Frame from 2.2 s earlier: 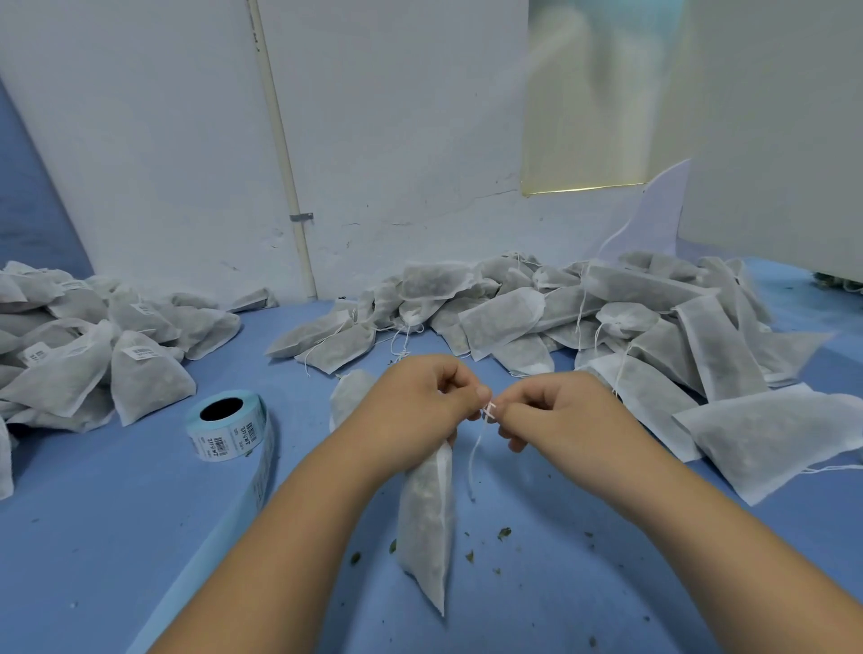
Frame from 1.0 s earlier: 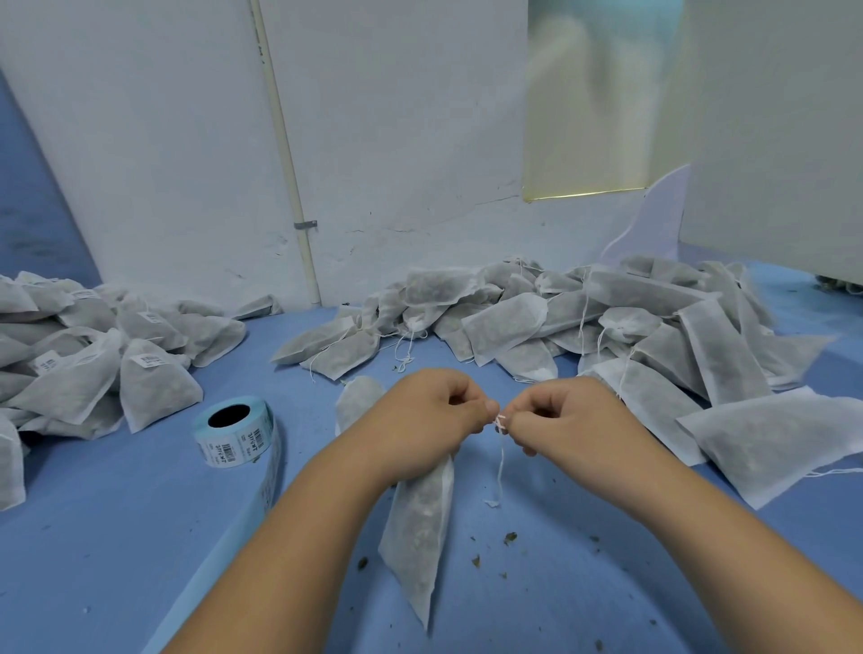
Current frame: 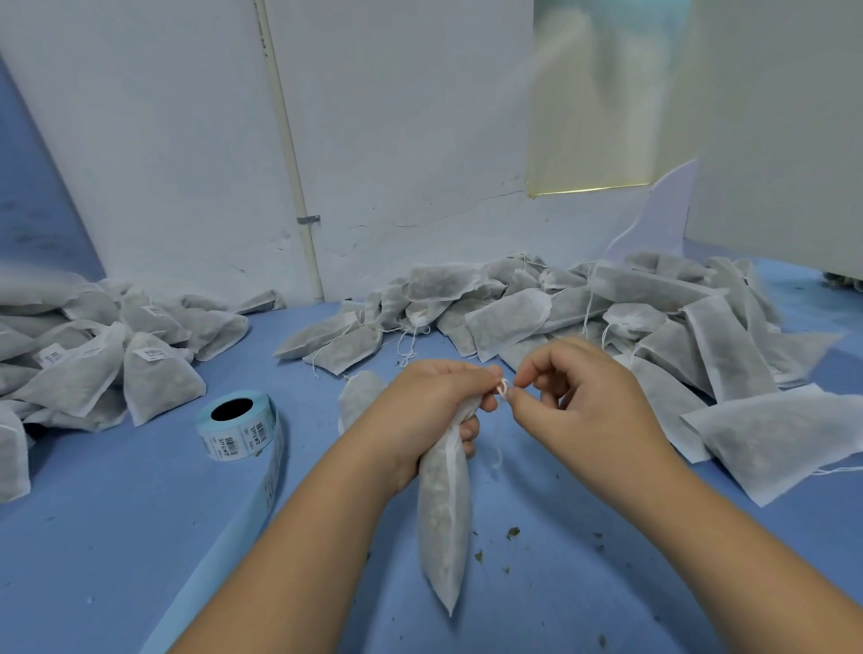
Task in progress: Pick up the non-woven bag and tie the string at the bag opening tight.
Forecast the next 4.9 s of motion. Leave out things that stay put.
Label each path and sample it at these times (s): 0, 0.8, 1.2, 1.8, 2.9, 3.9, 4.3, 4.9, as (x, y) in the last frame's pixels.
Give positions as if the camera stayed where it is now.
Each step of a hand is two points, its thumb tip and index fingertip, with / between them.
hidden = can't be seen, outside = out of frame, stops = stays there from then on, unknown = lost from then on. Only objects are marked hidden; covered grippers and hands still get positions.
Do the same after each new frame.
white non-woven drawstring bag: (444, 510) (455, 511) (438, 504) (424, 485) (417, 487) (392, 485) (430, 482) (472, 431)
left hand: (505, 375)/(508, 401) (513, 374)/(510, 401) (510, 375)/(507, 396) (491, 361)/(485, 381) (488, 368)/(482, 389) (473, 378)/(462, 406) (479, 448)/(470, 462) (485, 369)/(457, 399)
right hand: (504, 392)/(515, 390) (514, 389)/(511, 398) (536, 372)/(548, 384) (556, 373)/(560, 375) (525, 372)/(561, 372) (542, 392)/(578, 383) (578, 360)/(599, 351) (498, 407)/(480, 392)

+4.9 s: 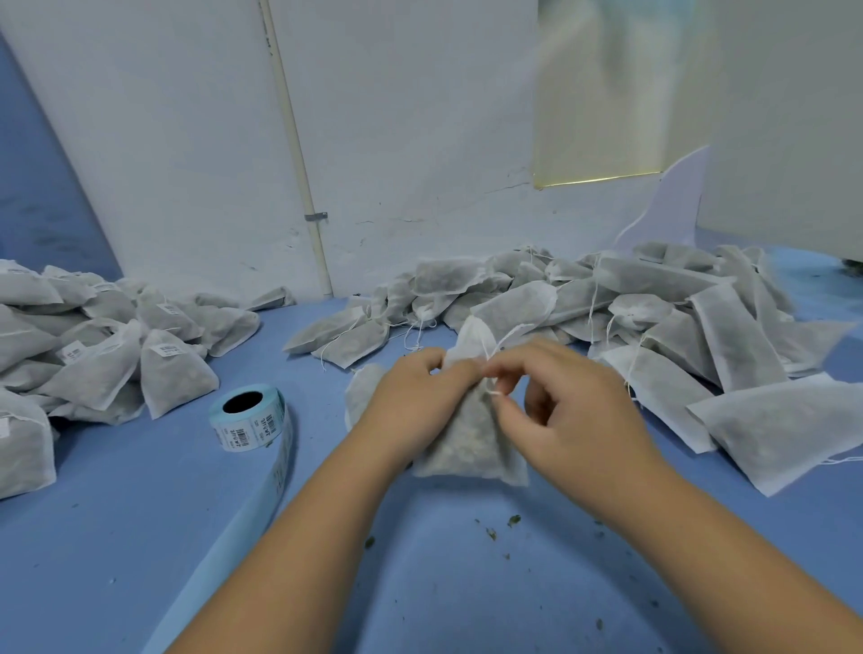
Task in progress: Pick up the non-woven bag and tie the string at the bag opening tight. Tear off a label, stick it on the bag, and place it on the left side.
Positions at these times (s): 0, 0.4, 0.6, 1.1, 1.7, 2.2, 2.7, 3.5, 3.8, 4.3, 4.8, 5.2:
white non-woven drawstring bag: (472, 421) (473, 405) (470, 387) (413, 405) (189, 428) (196, 436) (208, 429) (212, 428) (205, 433) (198, 439) (211, 438) (215, 437)
left hand: (485, 361)/(458, 390) (481, 358)/(482, 380) (479, 365)/(480, 375) (416, 403)/(429, 396) (181, 419)/(198, 408) (180, 432)/(218, 409) (193, 426)/(221, 406) (194, 424)/(227, 403) (185, 430)/(218, 408) (183, 431)/(216, 413) (195, 431)/(221, 415) (199, 431)/(226, 416)
right hand: (496, 397)/(478, 382) (509, 401)/(467, 357) (519, 402)/(477, 349) (468, 439)/(423, 359) (313, 465)/(282, 477) (247, 484)/(244, 482) (249, 473)/(253, 479) (249, 478)/(250, 497) (244, 480)/(237, 485) (246, 479)/(240, 481) (252, 475)/(255, 487) (258, 473)/(286, 496)

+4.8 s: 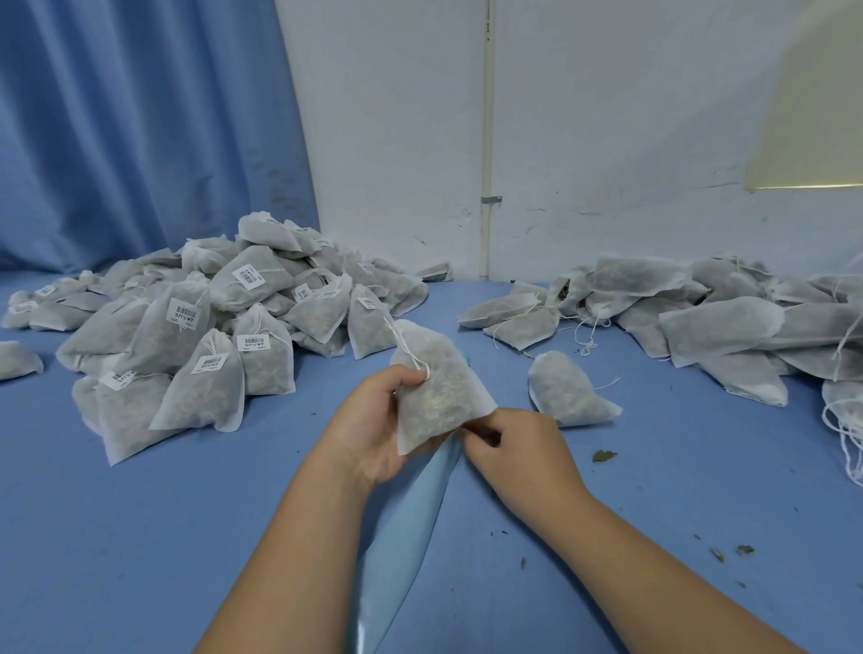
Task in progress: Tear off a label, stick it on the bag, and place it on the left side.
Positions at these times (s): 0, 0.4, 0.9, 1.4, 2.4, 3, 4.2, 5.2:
white non-woven drawstring bag: (440, 387) (446, 388) (445, 388) (442, 387) (429, 390) (431, 386) (440, 382) (556, 441)
white barcode label: hidden hidden hidden hidden hidden hidden (500, 424) (587, 436)
left hand: (430, 378)/(449, 370) (436, 379)/(456, 371) (433, 380)/(454, 372) (429, 382)/(449, 375) (422, 385)/(446, 372) (420, 379)/(445, 366) (431, 378)/(451, 364) (569, 438)/(550, 422)
right hand: (464, 428)/(462, 440) (469, 428)/(499, 455) (464, 428)/(497, 457) (466, 428)/(498, 451) (469, 434)/(454, 436) (460, 430)/(454, 435) (521, 419)/(531, 428) (590, 436)/(601, 442)

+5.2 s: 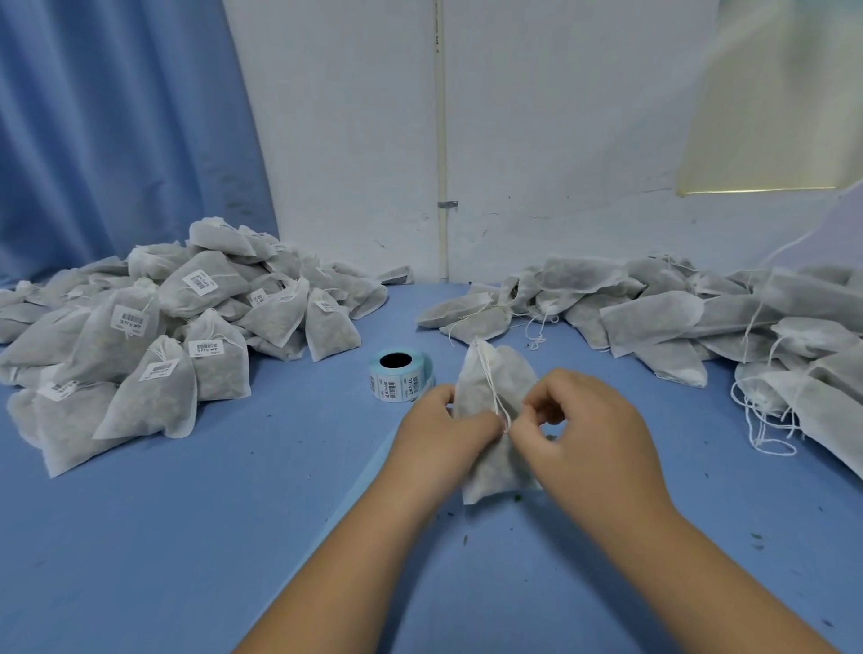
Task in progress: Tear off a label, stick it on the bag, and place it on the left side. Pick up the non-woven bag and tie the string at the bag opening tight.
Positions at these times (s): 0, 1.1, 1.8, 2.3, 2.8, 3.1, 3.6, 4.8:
white non-woven drawstring bag: (494, 425) (510, 433) (508, 416) (381, 365) hidden hidden hidden hidden
white non-woven drawstring bag: (650, 321) (650, 321) (650, 321) (650, 321) (650, 321) (650, 321) (650, 321) (609, 342)
white barcode label: (519, 418) (509, 402) (506, 395) (376, 347) hidden hidden hidden hidden
left hand: (504, 421)/(491, 408) (514, 416)/(518, 413) (490, 386)/(515, 399) (337, 341)/(357, 350) (313, 297)/(320, 299) (393, 309)/(401, 311) (584, 374)/(600, 369) (606, 385)/(602, 341)
right hand: (522, 417)/(531, 422) (506, 406)/(521, 378) (512, 395)/(505, 417) (388, 368)/(397, 383) (334, 259)/(334, 267) (416, 312)/(409, 309) (622, 389)/(613, 389) (632, 373)/(623, 339)

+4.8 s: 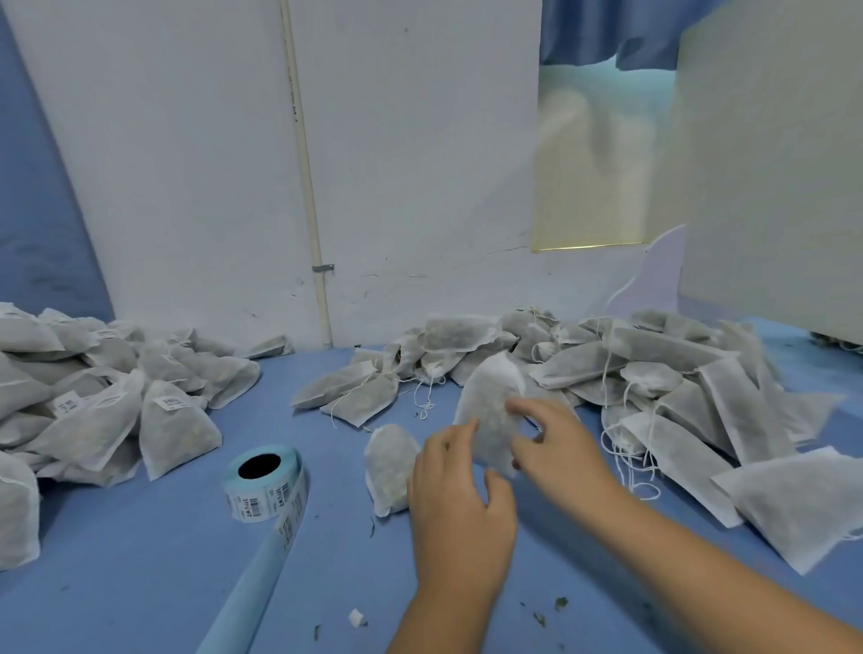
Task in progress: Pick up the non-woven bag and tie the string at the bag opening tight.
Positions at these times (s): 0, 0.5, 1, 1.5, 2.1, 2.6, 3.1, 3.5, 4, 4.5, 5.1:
white non-woven drawstring bag: (491, 409) (486, 463) (516, 497) (503, 510) (579, 516) (539, 563) (534, 566) (515, 502) (505, 592) (506, 639) (500, 641)
left hand: (491, 465)/(481, 417) (497, 476)/(509, 423) (549, 476)/(566, 455) (581, 512)/(545, 468) (625, 522)/(636, 485) (596, 495)/(607, 535) (566, 454)/(600, 463) (548, 477)/(539, 508) (560, 472)/(578, 505) (553, 490)/(560, 515) (556, 502)/(569, 537)
right hand: (515, 442)/(502, 405) (524, 499)/(507, 482) (559, 464)/(542, 454) (584, 482)/(594, 503) (610, 485)/(611, 502) (598, 466)/(596, 485) (570, 469)/(567, 489) (573, 483)/(569, 496) (564, 482)/(580, 516) (564, 502)/(565, 511) (561, 508)/(577, 526)

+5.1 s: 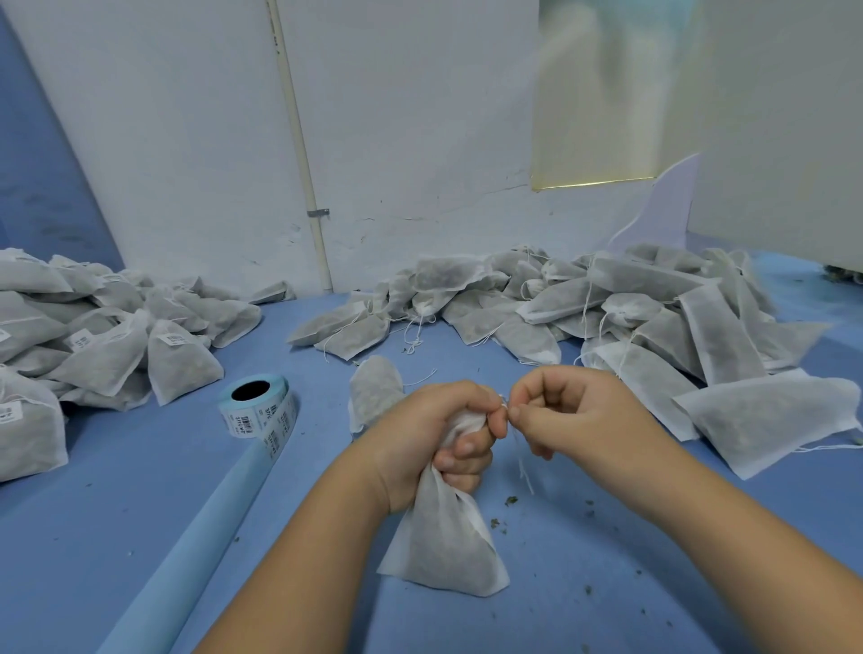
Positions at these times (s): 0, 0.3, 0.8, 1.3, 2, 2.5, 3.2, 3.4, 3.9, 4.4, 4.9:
white non-woven drawstring bag: (445, 523) (444, 526) (426, 527) (425, 527) (441, 529) (453, 529) (452, 521) (445, 518) (444, 521) (439, 519) (439, 512)
left hand: (498, 407)/(499, 432) (500, 408)/(501, 436) (509, 423)/(514, 449) (535, 435)/(529, 451) (547, 428)/(533, 442) (555, 422)/(530, 443) (517, 394)/(506, 424) (512, 388)/(506, 421) (520, 395)/(520, 429) (517, 395)/(509, 427) (521, 400)/(515, 418)
right hand: (504, 414)/(512, 425) (506, 424)/(506, 430) (511, 443)/(511, 446) (536, 454)/(524, 459) (537, 441)/(536, 452) (534, 435)/(560, 452) (502, 412)/(505, 403) (510, 411)/(513, 405) (523, 421)/(510, 403) (524, 417)/(498, 418) (516, 416)/(509, 433)

